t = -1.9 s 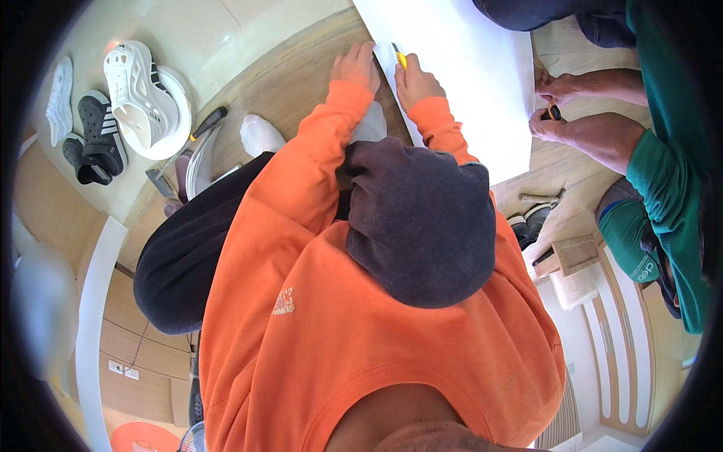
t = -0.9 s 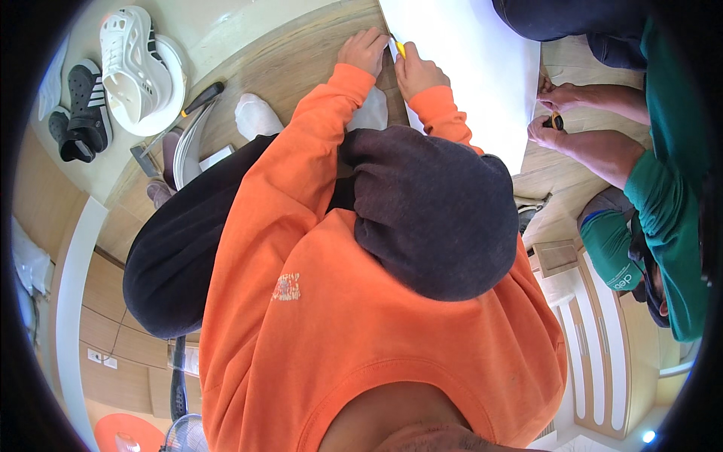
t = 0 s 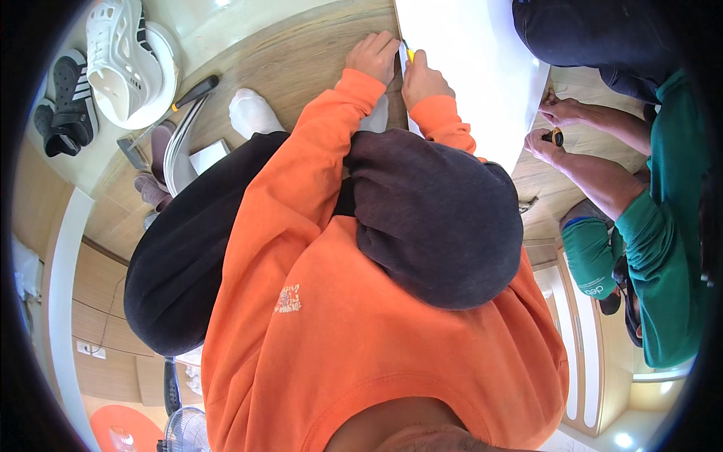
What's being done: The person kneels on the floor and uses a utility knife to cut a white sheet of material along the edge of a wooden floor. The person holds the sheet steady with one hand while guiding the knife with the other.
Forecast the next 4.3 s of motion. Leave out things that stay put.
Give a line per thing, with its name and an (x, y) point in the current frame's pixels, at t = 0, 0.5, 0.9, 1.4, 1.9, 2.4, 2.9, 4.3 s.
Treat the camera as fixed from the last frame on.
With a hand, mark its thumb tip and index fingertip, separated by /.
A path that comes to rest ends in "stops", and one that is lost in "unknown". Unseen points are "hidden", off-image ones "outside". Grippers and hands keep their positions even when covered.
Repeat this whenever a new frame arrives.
yellow utility knife: (410, 54) (411, 51) (408, 46) (430, 61) (412, 58) (412, 56) (409, 49) (454, 105)
small white scrap: hidden hidden hidden (392, 38) (398, 47) (399, 48) (398, 49) (393, 5)
left hand: (392, 52)/(399, 45) (393, 52)/(400, 46) (392, 49)/(398, 43) (391, 42)/(398, 32) (392, 47)/(396, 45) (393, 49)/(398, 46) (393, 50)/(396, 46) (404, 5)/(416, 18)
right hand: (409, 66)/(417, 67) (408, 64)/(417, 63) (405, 56)/(415, 56) (426, 72)/(435, 69) (408, 67)/(417, 70) (408, 65)/(416, 67) (408, 63)/(416, 62) (472, 85)/(448, 76)

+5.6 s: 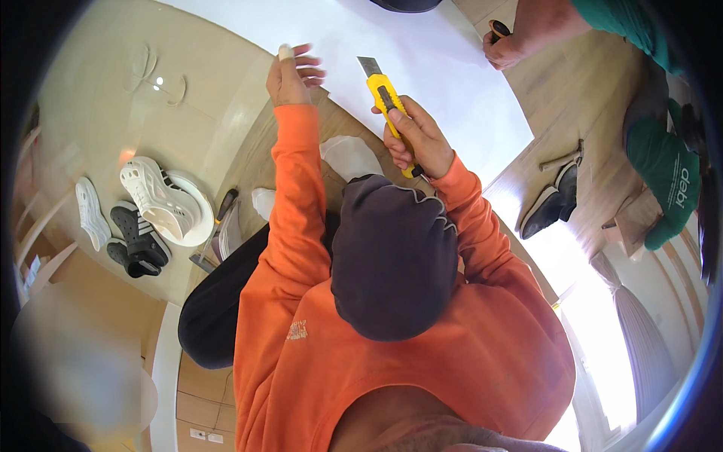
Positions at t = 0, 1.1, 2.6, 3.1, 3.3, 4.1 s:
yellow utility knife: (390, 108) (351, 95) (349, 101) (345, 98) (355, 101) (349, 96)
left hand: (292, 52)/(308, 50) (335, 106)/(336, 96) stops
right hand: (396, 110)/(374, 113) (349, 102)/(359, 96) (350, 109)/(360, 106) (346, 104)/(356, 100) (356, 109)/(365, 104) (350, 104)/(359, 100)

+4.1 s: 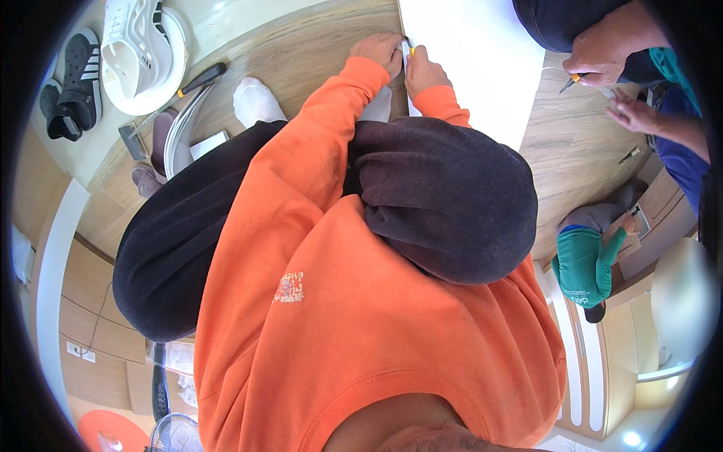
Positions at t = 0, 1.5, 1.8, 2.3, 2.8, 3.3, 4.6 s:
yellow utility knife: (412, 51) (428, 51) (419, 54) (415, 54) (408, 51) (406, 54) (412, 58)

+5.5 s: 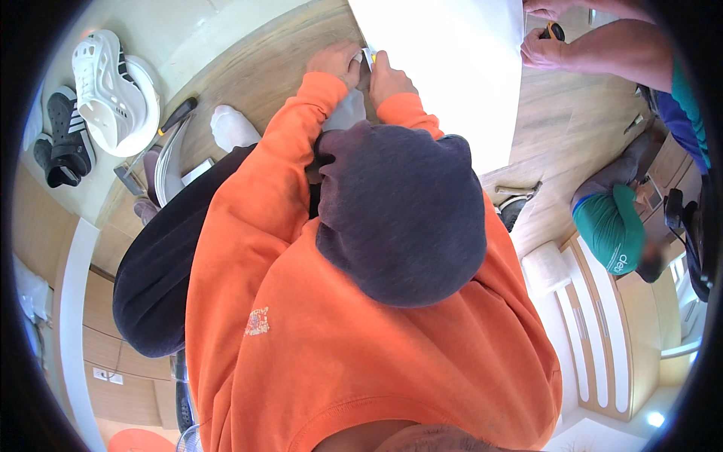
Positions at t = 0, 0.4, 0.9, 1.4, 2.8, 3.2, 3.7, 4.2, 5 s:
left hand: (355, 58)/(356, 53) (356, 58)/(355, 52) (355, 56)/(355, 49) (354, 57)/(357, 51) (349, 61)/(354, 56) (349, 62)/(354, 55) (348, 62)/(352, 59) (349, 64)/(349, 61) (346, 72)/(349, 67)

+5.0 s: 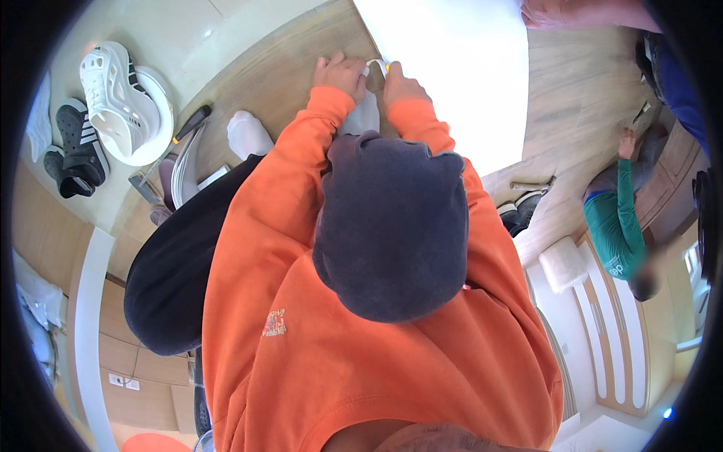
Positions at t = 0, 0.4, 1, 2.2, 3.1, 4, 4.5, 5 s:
yellow utility knife: (389, 67) (387, 67) (392, 76) (401, 81) (397, 81) (393, 79) (395, 84) (397, 88)
thin white edge strip: (374, 61) (374, 66) (372, 70) (381, 74) (380, 75) (381, 78) (382, 83) (383, 85)
left hand: (360, 74)/(362, 69) (359, 82)/(360, 75) (355, 88)/(358, 80) (367, 81)/(372, 74) (365, 84)/(368, 79) (364, 89)/(369, 83) (361, 95)/(365, 92) (362, 101)/(362, 99)
right hand: (391, 80)/(395, 76) (391, 82)/(396, 77) (391, 90)/(398, 85) (400, 91)/(410, 92) (394, 89)/(404, 90) (395, 92)/(401, 91) (395, 94)/(403, 95) (399, 101)/(404, 100)

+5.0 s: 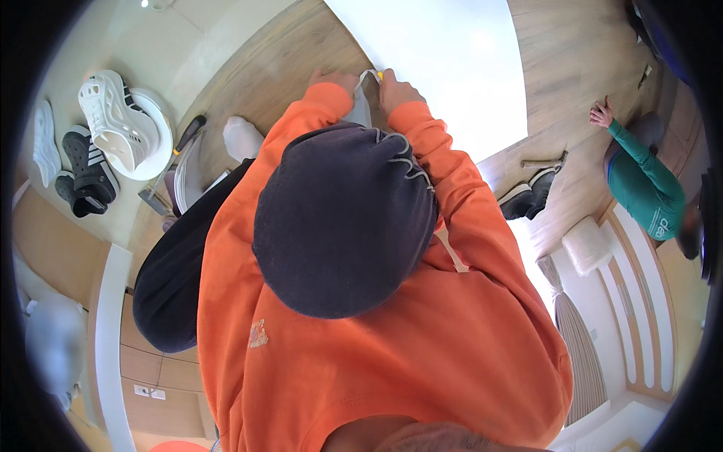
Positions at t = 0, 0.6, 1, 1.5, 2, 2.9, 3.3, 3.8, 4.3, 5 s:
yellow utility knife: (381, 75) (425, 106) (421, 106) (419, 99) (389, 83) stops
thin white edge strip: (366, 73) (350, 72) (352, 78) (364, 75) (358, 76) (374, 83) (374, 84) (375, 88) stops
left hand: (350, 93)/(350, 91) (280, 41)/(288, 33) (347, 72)/(348, 65) (351, 79)/(349, 66) (344, 78)/(345, 75) (374, 92)/(371, 94) (374, 94)/(374, 98) (371, 105)/(372, 102) (372, 107)/(369, 102) (368, 121)/(363, 115)
right hand: (384, 86)/(390, 85) (420, 108)/(426, 108) (416, 110)/(421, 110) (412, 104)/(418, 100) (387, 89)/(395, 87) (385, 93)/(393, 90) stops

